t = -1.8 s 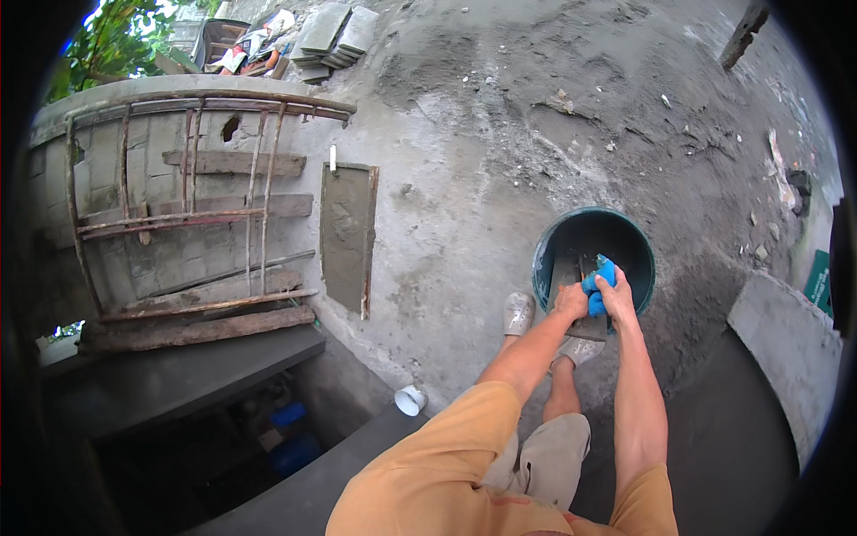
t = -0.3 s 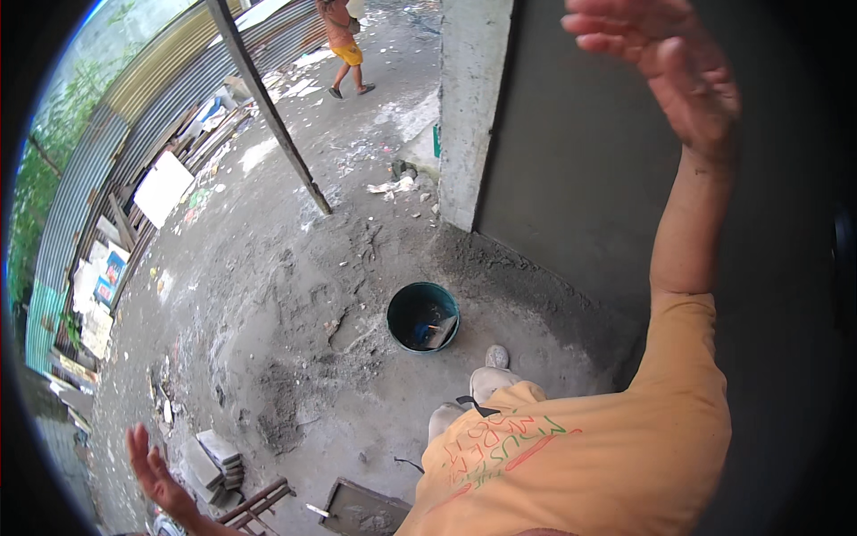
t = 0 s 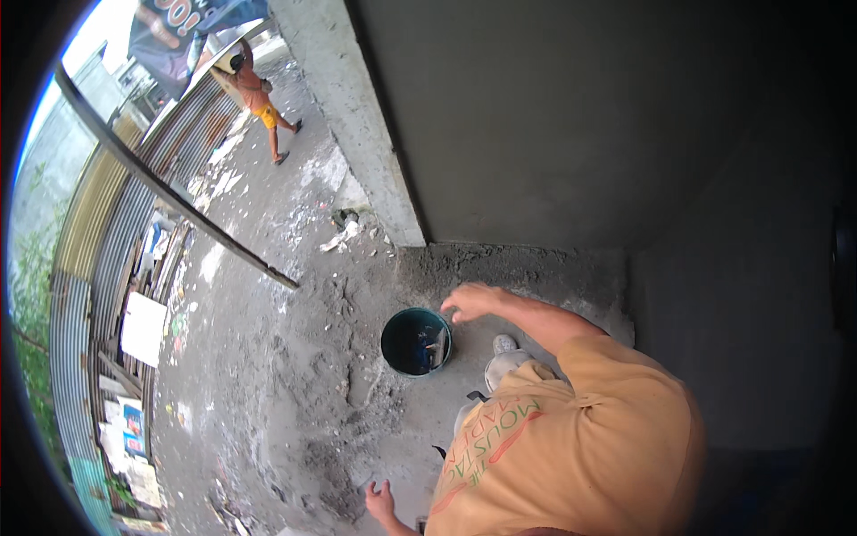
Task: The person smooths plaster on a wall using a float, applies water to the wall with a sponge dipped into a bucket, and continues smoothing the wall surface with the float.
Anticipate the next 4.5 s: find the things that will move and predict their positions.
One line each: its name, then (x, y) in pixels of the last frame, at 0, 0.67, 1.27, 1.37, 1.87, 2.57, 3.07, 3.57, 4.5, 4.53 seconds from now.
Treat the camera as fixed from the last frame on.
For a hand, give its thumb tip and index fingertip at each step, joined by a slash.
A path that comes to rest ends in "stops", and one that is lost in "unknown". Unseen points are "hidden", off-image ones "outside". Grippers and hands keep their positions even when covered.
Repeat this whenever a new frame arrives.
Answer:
left hand: (370, 479)/(363, 481) (355, 431)/(340, 425) unknown
right hand: (452, 312)/(442, 296) (512, 319)/(512, 310) (466, 508)/(470, 504) (457, 514)/(461, 509) (465, 502)/(456, 499) (457, 508)/(453, 508) (448, 526)/(449, 525) outside (551, 486)/(553, 485) (546, 483)/(548, 481)

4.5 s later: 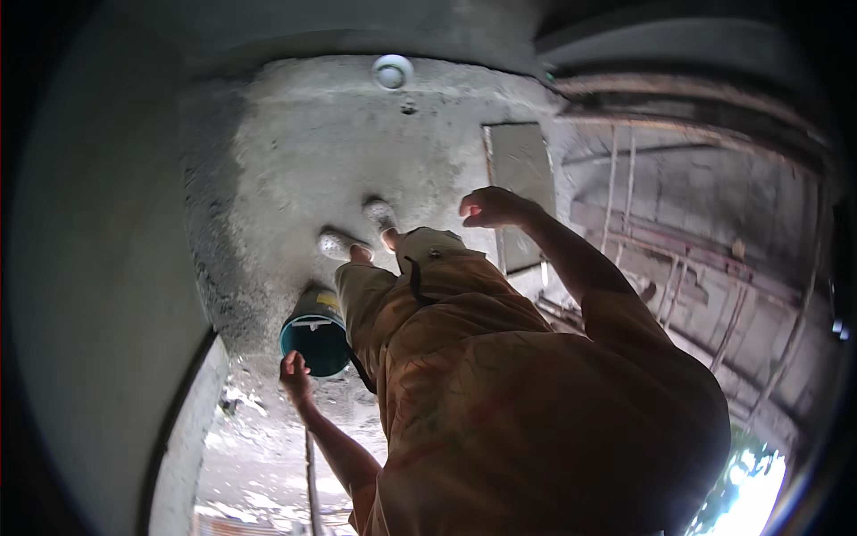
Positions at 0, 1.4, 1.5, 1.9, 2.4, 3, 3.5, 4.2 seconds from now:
rectangular plastering float: (311, 323) (311, 323) (311, 323) (311, 323) (311, 323) (331, 360) (371, 403) (439, 395)
left hand: (301, 355)/(298, 353) (396, 299)/(396, 303) (384, 304)/(384, 310) (337, 333)/(342, 332) (322, 310)/(326, 307) (342, 365)/(344, 356) (391, 402)/(389, 390) (455, 400)/(460, 393)
right hand: (469, 223)/(467, 211) (571, 206)/(569, 203) (565, 211)/(564, 206) (521, 261)/(520, 248) (454, 284)/(454, 272) (470, 289)/(468, 278) (367, 342)/(343, 326) (333, 304)/(320, 300)

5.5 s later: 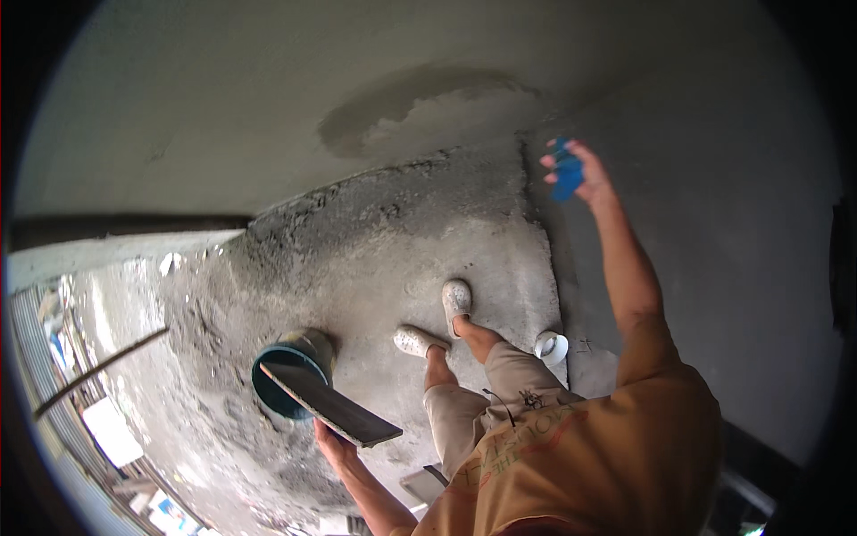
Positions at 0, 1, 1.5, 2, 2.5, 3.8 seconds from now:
rectangular plastering float: (329, 406) (347, 401) (325, 488) (434, 499) (338, 489) (467, 293)
blue sponge: (565, 170) (498, 185) (307, 384) (326, 365) (359, 332) (631, 138)
left hand: (316, 416)/(322, 404) (351, 411)/(354, 415) (335, 496)/(340, 499) (427, 503)/(430, 506) (340, 489)/(341, 489) (373, 326)/(370, 317)
right hand: (560, 144)/(551, 146) (476, 178)/(476, 168) (305, 391)/(297, 379) (325, 375)/(316, 371) (348, 318)/(338, 329) (626, 124)/(622, 119)

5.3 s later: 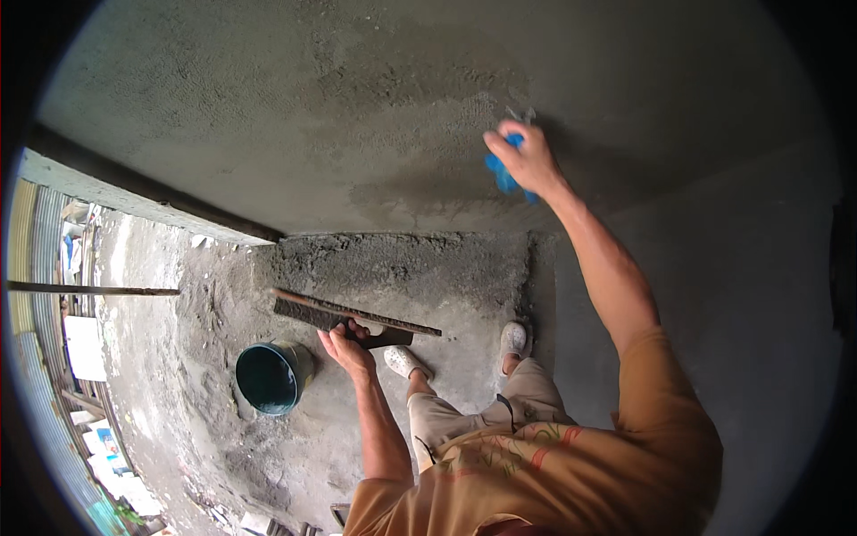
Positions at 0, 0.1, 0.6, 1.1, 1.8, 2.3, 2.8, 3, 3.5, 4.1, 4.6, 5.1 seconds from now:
rectangular plastering float: (354, 318) (357, 289) (372, 271) (448, 344) (397, 180) (327, 43) (436, 152) (427, 94) (474, 149) (419, 168) (269, 96) (435, 96)
blue sponge: (509, 167) (528, 210) (495, 300) (402, 177) (489, 262) (507, 246) (501, 264) (503, 264) (503, 264) (509, 261) (501, 264) (492, 267)
left hand: (341, 322)/(335, 315) (344, 298)/(339, 292) (376, 283)/(372, 285) (451, 350)/(447, 351) (402, 189)/(390, 183) (321, 37)/(288, 40) (436, 168)/(422, 162) (415, 79)/(394, 68) (471, 163)/(453, 153) (405, 172)/(387, 169) (247, 106)/(216, 111) (429, 93)/(400, 76)
right hand: (488, 138)/(502, 150) (509, 183)/(518, 189) (479, 294)/(480, 289) (392, 200)/(408, 197) (498, 249)/(480, 251) (512, 237)/(498, 237) (505, 254)/(491, 255) (506, 255)/(492, 255) (504, 258)/(493, 256) (509, 256)/(497, 254) (499, 260)/(490, 258) (492, 263)/(483, 259)

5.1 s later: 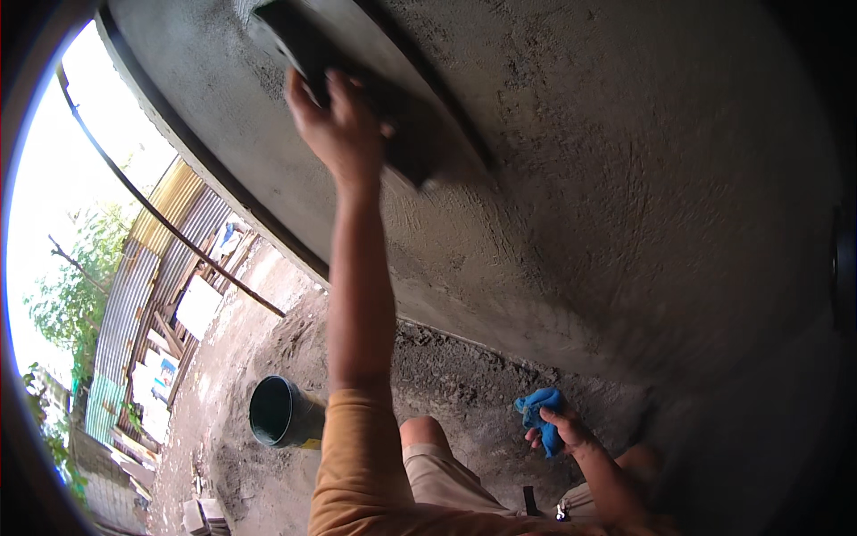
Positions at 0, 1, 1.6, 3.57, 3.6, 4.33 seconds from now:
rectangular plastering float: (375, 87) (373, 91) (410, 135) (273, 135) (280, 151) (327, 149)
left hand: (336, 73)/(312, 65) (332, 77)/(305, 63) (388, 138)/(353, 121) (276, 120)/(265, 115) (280, 144)/(268, 138) (302, 151)/(291, 144)

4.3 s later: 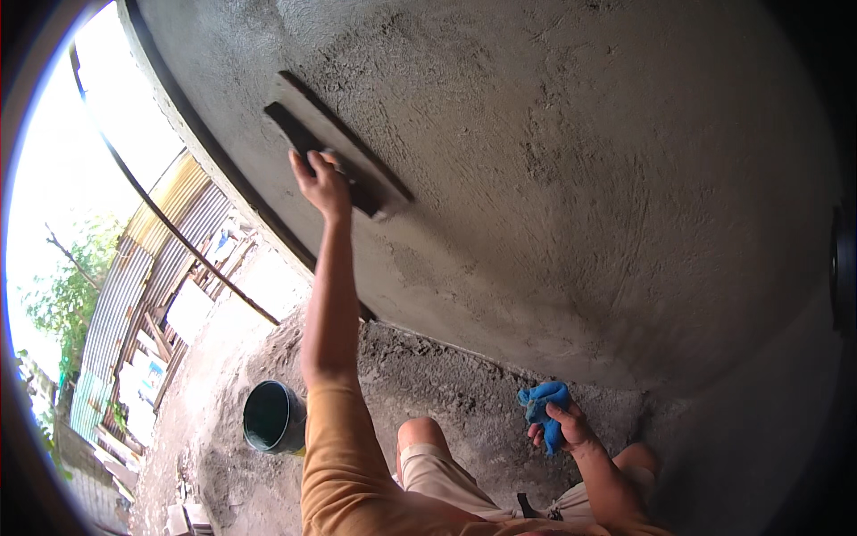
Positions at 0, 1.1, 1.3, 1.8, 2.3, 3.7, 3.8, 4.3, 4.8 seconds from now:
rectangular plastering float: (337, 150) (393, 45) (302, 51) (553, 193) (452, 180) (608, 94) (533, 85) (685, 184) (427, 114)
blue sponge: (545, 411) (556, 420) (560, 420) (569, 429) (610, 419) (664, 411) (665, 407) (648, 449) (696, 259)
left hand: (314, 150)/(302, 143) (339, 12)/(323, 2) (271, 40)/(265, 37) (547, 215)/(502, 190) (436, 188)/(401, 172) outside outside (707, 220)/(681, 170) (399, 120)/(386, 103)
right hand: (549, 404)/(540, 393) (560, 413)/(546, 402) (567, 416)/(555, 398) (580, 425)/(567, 403) (611, 415)/(611, 398) (678, 401)/(661, 403) (684, 393)/(668, 395) (640, 448)/(649, 423) (667, 242)/(676, 229)

